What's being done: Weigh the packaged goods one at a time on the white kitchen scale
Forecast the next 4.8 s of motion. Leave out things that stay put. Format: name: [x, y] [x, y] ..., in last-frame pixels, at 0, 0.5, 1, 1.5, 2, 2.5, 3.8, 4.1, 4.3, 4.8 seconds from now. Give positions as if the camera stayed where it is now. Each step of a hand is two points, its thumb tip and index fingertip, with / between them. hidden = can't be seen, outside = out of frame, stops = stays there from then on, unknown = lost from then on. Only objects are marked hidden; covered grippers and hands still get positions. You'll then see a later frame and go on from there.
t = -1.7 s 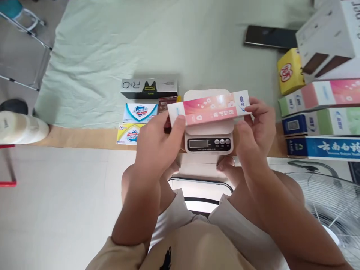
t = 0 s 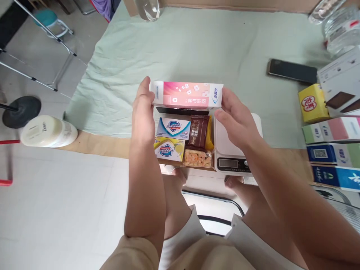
green toothpaste box: [349, 155] [349, 155] [349, 155] [349, 155] [349, 155] [349, 155] outside outside outside [265, 127]
right hand: [212, 110]/[210, 90] [205, 118]/[211, 97] [239, 124]/[244, 101] [203, 269]/[203, 266] outside/[195, 267] [193, 260]/[187, 245] unknown

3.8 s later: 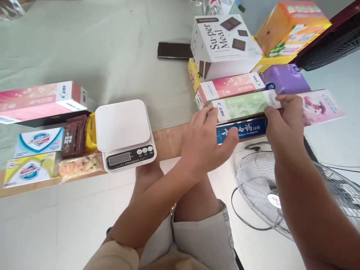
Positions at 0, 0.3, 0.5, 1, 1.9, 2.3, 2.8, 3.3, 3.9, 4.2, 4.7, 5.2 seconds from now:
green toothpaste box: [245, 106] [257, 112] [224, 98] [134, 118] [132, 121] [132, 122] [128, 121] [126, 115] [135, 88] [135, 98] [131, 99] [126, 99]
left hand: [235, 128]/[222, 113] [245, 178]/[231, 125] [183, 200]/[169, 134] [83, 166]/[89, 150] [104, 152]/[99, 133] [106, 152]/[102, 133] [102, 150]/[102, 131] [88, 146]/[89, 120] outside [11, 103]/[10, 90] [59, 114]/[62, 97] [58, 111]/[66, 99]

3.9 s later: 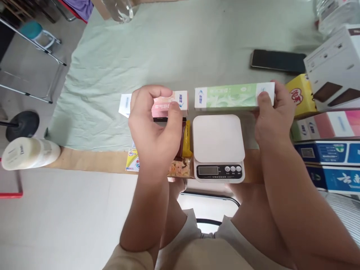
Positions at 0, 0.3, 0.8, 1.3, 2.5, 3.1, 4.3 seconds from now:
green toothpaste box: [234, 97] [224, 104] [219, 105] stops
pink toothpaste box: [340, 124] [340, 124] [340, 124] [340, 124] [340, 124] [340, 124] [226, 134]
left hand: [171, 103]/[171, 101] [162, 105]/[165, 94] [176, 115]/[179, 100] [177, 113]/[180, 101] [237, 112]/[240, 118] [334, 139]/[334, 117] [207, 155]/[199, 123]
right hand: [258, 95]/[267, 82] [247, 103]/[252, 89] [247, 105]/[248, 92] [245, 106]/[245, 93] [285, 129]/[277, 118] [359, 153]/outside [250, 145]/[257, 125]

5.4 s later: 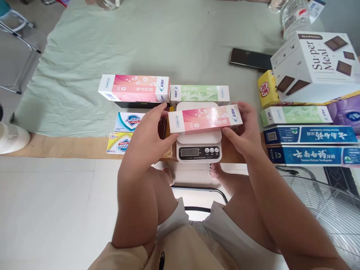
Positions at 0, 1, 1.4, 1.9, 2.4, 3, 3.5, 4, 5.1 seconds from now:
pink toothpaste box: [205, 119] [212, 83] [205, 88] stops
blue Yunnan Baiyao toothpaste box: [315, 156] [315, 156] [315, 156] [315, 156] [315, 156] [294, 152] [297, 153] [295, 159] [206, 116]
left hand: [176, 134]/[167, 103] [165, 108]/[161, 87] [165, 111]/[163, 87] [169, 110]/[163, 87] [193, 97]/[195, 87] [299, 155]/[299, 138] [293, 160]/[303, 149] [304, 173]/[316, 152] [181, 135]/[177, 110]
right hand: [220, 129]/[234, 105] [225, 96]/[235, 84] [218, 99]/[228, 80] [216, 101]/[228, 80] [250, 117]/[262, 97] [356, 136]/[353, 126] outside outside [250, 119]/[255, 110]

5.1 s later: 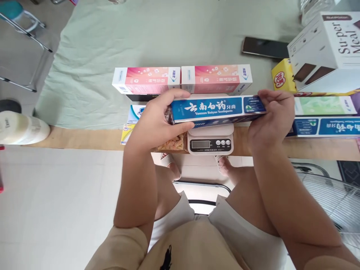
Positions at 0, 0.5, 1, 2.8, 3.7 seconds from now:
blue Yunnan Baiyao toothpaste box: [217, 109] [215, 110] [219, 111] [105, 116] [110, 114]
left hand: [196, 124]/[191, 99] [185, 114]/[184, 93] [195, 127]/[196, 104] [101, 126]/[109, 119] [110, 125]/[111, 118]
right hand: [266, 109]/[272, 98] [279, 111]/[279, 101] [264, 112]/[262, 105] [177, 135]/[169, 117] [178, 136]/[173, 119]

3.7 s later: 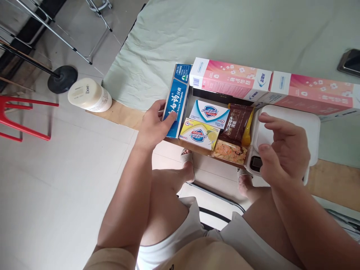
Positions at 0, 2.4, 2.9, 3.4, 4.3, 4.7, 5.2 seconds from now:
blue Yunnan Baiyao toothpaste box: hidden [328, 136] [314, 129] [305, 128] [176, 44] [164, 84] [173, 90]
left hand: [175, 113]/[172, 104] [277, 152]/[284, 104] [270, 135]/[276, 93] [255, 136]/[261, 108] [174, 93]/[147, 65] [170, 120]/[153, 110] [168, 98]/[173, 115]
right hand: [254, 146]/[265, 128] outside outside [353, 155]/outside outside [174, 44]/[172, 43] [179, 51]/[186, 53]

